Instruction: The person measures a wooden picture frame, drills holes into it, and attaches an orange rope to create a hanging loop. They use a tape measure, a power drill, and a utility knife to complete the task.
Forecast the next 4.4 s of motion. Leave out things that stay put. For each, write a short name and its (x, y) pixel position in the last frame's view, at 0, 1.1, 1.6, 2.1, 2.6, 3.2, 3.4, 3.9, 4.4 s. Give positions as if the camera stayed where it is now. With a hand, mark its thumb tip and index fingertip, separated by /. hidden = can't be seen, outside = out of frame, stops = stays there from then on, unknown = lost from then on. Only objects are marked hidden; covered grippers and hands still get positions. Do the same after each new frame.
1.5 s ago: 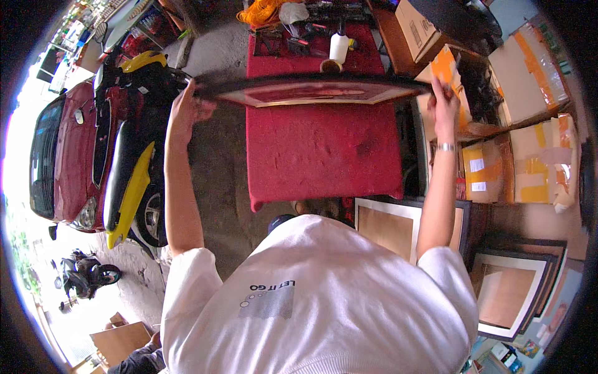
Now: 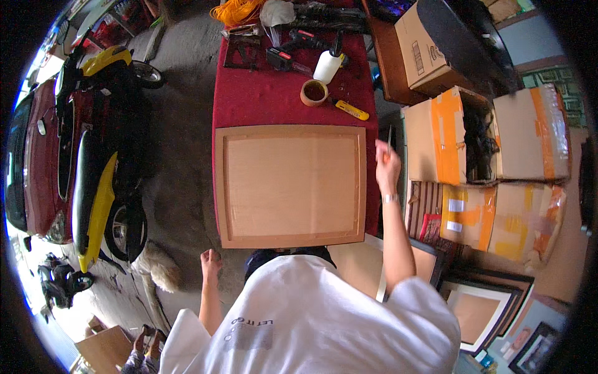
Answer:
gray and yellow tape measure: hidden (372, 72) (315, 238) (298, 264) (181, 233) (193, 226) stops
orange-handled screwdriver: hidden (382, 78) (338, 229) (324, 247) (378, 227) (377, 212) (380, 208) (380, 216) (380, 217)
left hand: (211, 248)/(211, 249) (270, 246)/(267, 248) (329, 251)/(306, 224) (310, 275)/(301, 256) (192, 229)/(175, 222) (203, 221)/(185, 216) (202, 222)/(185, 217) (207, 222)/(187, 218) (206, 225)/(186, 221)
right hand: (378, 147)/(377, 143) (376, 65)/(371, 70) (329, 232)/(323, 242) (312, 261)/(318, 257) (368, 224)/(369, 225) (366, 212)/(372, 218) (369, 207)/(373, 216) (369, 221)/(372, 222) (369, 219)/(373, 219)

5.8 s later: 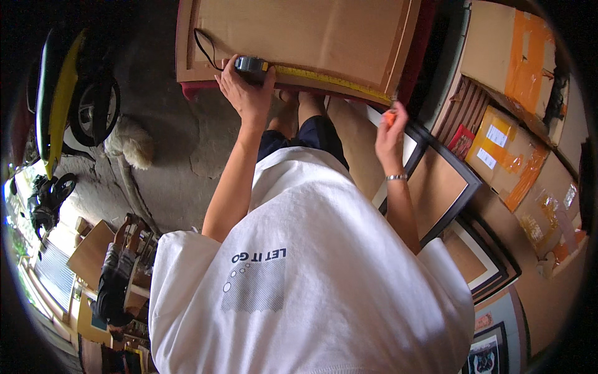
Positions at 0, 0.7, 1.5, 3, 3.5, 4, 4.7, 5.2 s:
gray and yellow tape measure: (250, 67) (251, 64) (257, 41) outside outside outside outside outside
orange-handled screwdriver: (391, 114) (350, 109) (360, 103) outside outside outside outside outside
left hand: (273, 69)/(238, 57) (273, 67)/(238, 54) (285, 38)/(246, 32) outside outside outside outside outside
right hand: (383, 117)/(396, 104) (354, 128)/(354, 110) (365, 115)/(361, 99) outside outside outside outside outside

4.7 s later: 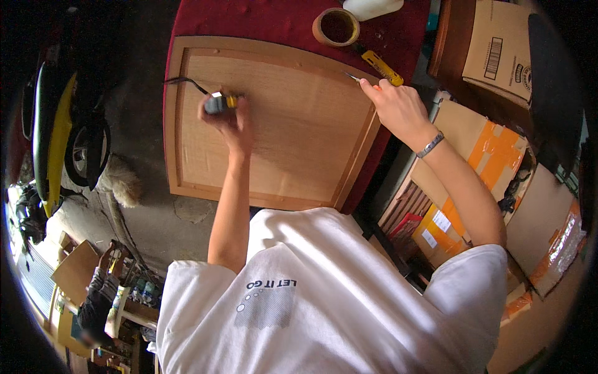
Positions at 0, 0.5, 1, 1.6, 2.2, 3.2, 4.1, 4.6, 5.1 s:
gray and yellow tape measure: (221, 103) (243, 107) (236, 152) stops
orange-handled screwdriver: (363, 82) (362, 49) (310, 130) stops
white spray bottle: (374, 7) (374, 7) (374, 7) (374, 7) (374, 7) (374, 7) outside outside outside
left hand: (243, 97)/(210, 95) (263, 108)/(231, 98) (245, 159)/(228, 135) (376, 50)/(378, 45) (387, 57)/(388, 56) (334, 165)/(333, 156) (211, 206)/(210, 201) (217, 215)/(216, 213) (217, 232)/(216, 230)
right hand: (378, 93)/(366, 82) (374, 63)/(373, 57) (352, 88)/(356, 79) (407, 91)/(406, 91) (393, 154)/(392, 153) (339, 162)/(349, 145) outside outside outside

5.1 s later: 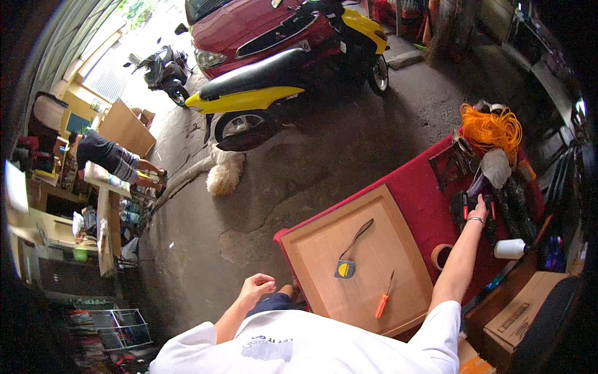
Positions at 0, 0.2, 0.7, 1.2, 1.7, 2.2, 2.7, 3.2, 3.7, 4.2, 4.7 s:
black and red cordless drill: (475, 206) (475, 209) (465, 318) outside (426, 345) (435, 328) (439, 324) (448, 312) (451, 306) stops
left hand: (278, 277)/(278, 275) (278, 274)/(278, 272) (289, 251)/(290, 249) (391, 296)/(392, 294) (432, 285)/(420, 282) stops
right hand: (490, 194)/(488, 202) (493, 195)/(491, 194) (472, 284)/(471, 282) outside (409, 353)/(408, 355) (420, 342)/(420, 345) (427, 340)/(423, 346) (441, 332)/(445, 330) (446, 326)/(450, 324) stops

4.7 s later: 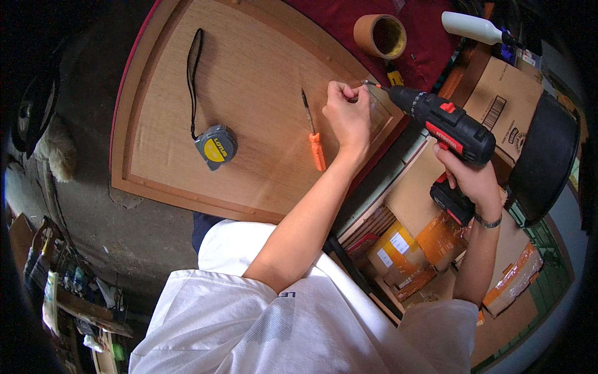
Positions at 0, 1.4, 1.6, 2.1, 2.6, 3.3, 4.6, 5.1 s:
black and red cordless drill: (447, 131) (352, 163) (352, 163) (352, 163) (352, 163) (352, 163) (369, 228) (308, 276)
small metal hanger ring: hidden hidden hidden (291, 178) (253, 267) (270, 313) (261, 232) (266, 222)
left hand: (363, 87)/(351, 96) (422, 54)/(424, 51) (398, 88)/(388, 81) (272, 170)/(267, 172) (240, 242)/(239, 237) (262, 295)/(263, 290) (262, 221)/(260, 218) (268, 211)/(256, 214)
right hand: (436, 150)/(439, 148) (411, 113)/(413, 104) (400, 80)/(399, 73) (398, 76)/(397, 70) (326, 219)/(336, 213) (263, 297)/(276, 283) (348, 220)/(360, 213) (303, 277)/(308, 270)

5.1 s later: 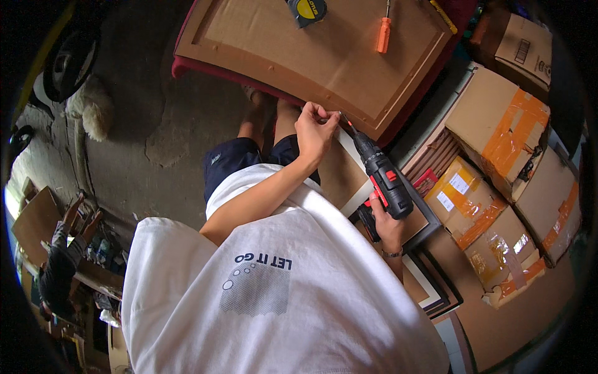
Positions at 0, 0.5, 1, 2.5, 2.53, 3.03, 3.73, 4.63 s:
gray and yellow tape measure: (307, 9) (307, 9) (307, 9) (307, 9) (307, 9) (307, 9) (300, 16) outside
black and red cordless drill: (383, 182) (384, 182) (388, 167) (383, 162) (383, 162) (383, 169) outside outside
left hand: (336, 113)/(323, 116) (335, 112)/(322, 117) (335, 112)/(322, 117) (342, 102)/(359, 97) (342, 102)/(360, 97) (356, 103)/(363, 92) (298, 32)/outside outside
right hand: (372, 196)/(376, 189) (372, 195)/(375, 191) (381, 186)/(388, 181) (381, 189)/(399, 155) (381, 189)/(398, 155) (392, 193)/(396, 155) outside (436, 22)/(439, 19)

